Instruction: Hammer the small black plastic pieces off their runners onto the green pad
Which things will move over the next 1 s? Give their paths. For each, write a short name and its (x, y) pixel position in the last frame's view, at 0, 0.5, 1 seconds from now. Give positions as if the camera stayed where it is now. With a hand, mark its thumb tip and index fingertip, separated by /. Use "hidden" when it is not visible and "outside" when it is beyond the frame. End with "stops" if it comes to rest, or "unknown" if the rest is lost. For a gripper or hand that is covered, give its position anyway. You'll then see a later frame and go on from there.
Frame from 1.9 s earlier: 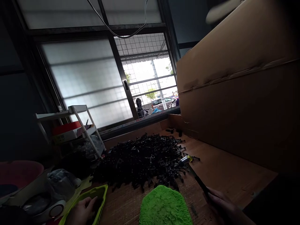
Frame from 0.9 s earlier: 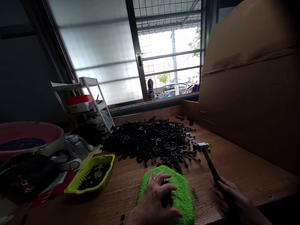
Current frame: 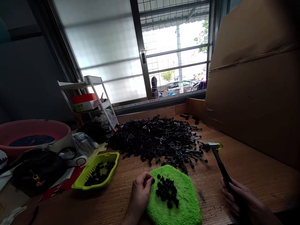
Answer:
left hand: (153, 177)/(154, 182) (154, 191)/(156, 186) (154, 195)/(154, 199)

